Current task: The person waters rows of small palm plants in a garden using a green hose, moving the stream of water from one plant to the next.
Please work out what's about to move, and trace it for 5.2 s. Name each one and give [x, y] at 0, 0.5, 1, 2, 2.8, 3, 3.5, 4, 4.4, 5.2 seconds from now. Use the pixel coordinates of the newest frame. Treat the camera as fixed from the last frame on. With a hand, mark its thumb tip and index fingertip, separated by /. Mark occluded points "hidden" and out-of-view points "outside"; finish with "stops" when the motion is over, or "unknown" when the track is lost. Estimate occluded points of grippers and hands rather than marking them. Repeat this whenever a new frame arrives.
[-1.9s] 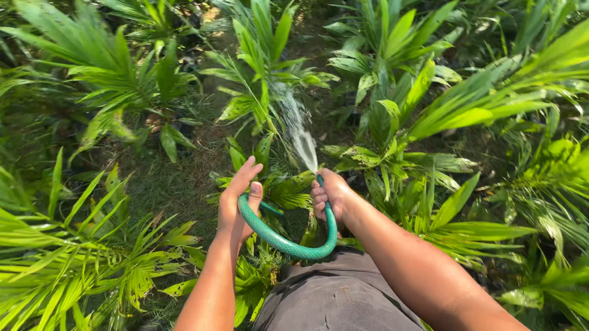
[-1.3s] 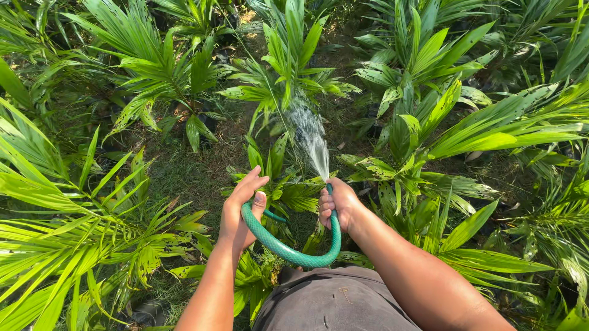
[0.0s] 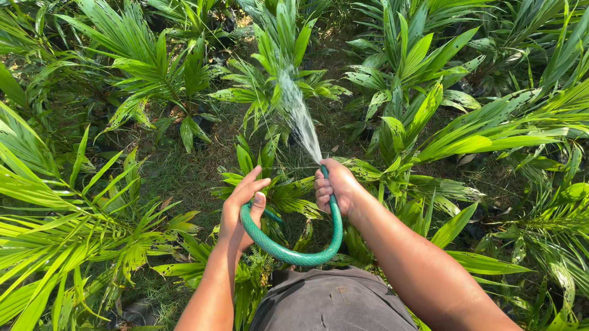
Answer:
green garden hose: [296, 258] [298, 258] [295, 259] [209, 269] [206, 269] [207, 270] [212, 266] [212, 267] [215, 270] [219, 277]
left hand: [264, 194]/[268, 179] [265, 195]/[269, 181] [262, 197]/[265, 183] [129, 238]/[130, 215] [122, 238]/[119, 218] [125, 237]/[120, 217] [129, 237]/[127, 215] [131, 236]/[127, 215] [137, 237]/[135, 215] [148, 232]/[148, 211]
right hand: [319, 162]/[324, 175] [322, 179]/[326, 189] [321, 181]/[324, 191] [203, 151]/[209, 165] [195, 155]/[201, 170] [197, 156]/[203, 170] [211, 164]/[216, 177] [213, 164]/[218, 176] [216, 166]/[220, 180] [223, 175]/[228, 187]

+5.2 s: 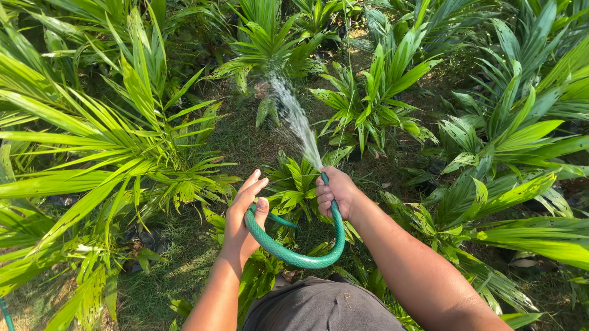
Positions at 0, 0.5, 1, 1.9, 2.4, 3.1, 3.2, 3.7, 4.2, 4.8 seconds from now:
green garden hose: [300, 261] [314, 280] [377, 302] [396, 324] [394, 323] [396, 321] [398, 321] outside outside outside
left hand: [267, 197]/[266, 178] [301, 206]/[304, 189] [378, 225]/[384, 214] [390, 253]/[391, 239] [394, 251]/[397, 237] [394, 244]/[397, 232] [396, 245]/[399, 232] [436, 266]/[447, 252] [545, 324]/[562, 311] [547, 303]/[572, 290]
right hand: [321, 169]/[325, 181] [363, 198]/[364, 212] [447, 266]/[444, 273] [454, 274]/[454, 285] [463, 284]/[460, 293] [453, 269]/[451, 279] [453, 269]/[451, 279] [503, 283]/[503, 295] [571, 312]/[578, 329] outside

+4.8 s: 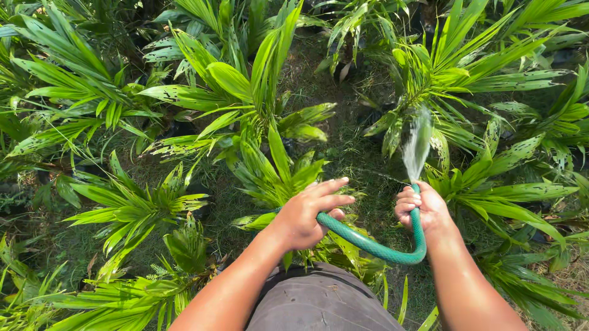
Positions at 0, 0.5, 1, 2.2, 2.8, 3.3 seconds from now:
green garden hose: [379, 251] [339, 225] [309, 198] [305, 206] [298, 210] [309, 225]
left hand: [337, 219]/[351, 201] [297, 185]/[302, 157] [263, 155]/[267, 129] [260, 166]/[264, 142] [246, 169]/[251, 143] [263, 165]/[268, 140]
right hand: [411, 181]/[415, 190] [372, 169]/[374, 178] [353, 151]/[355, 158] [358, 161]/[358, 169] [362, 160]/[360, 167] [386, 151]/[382, 161]

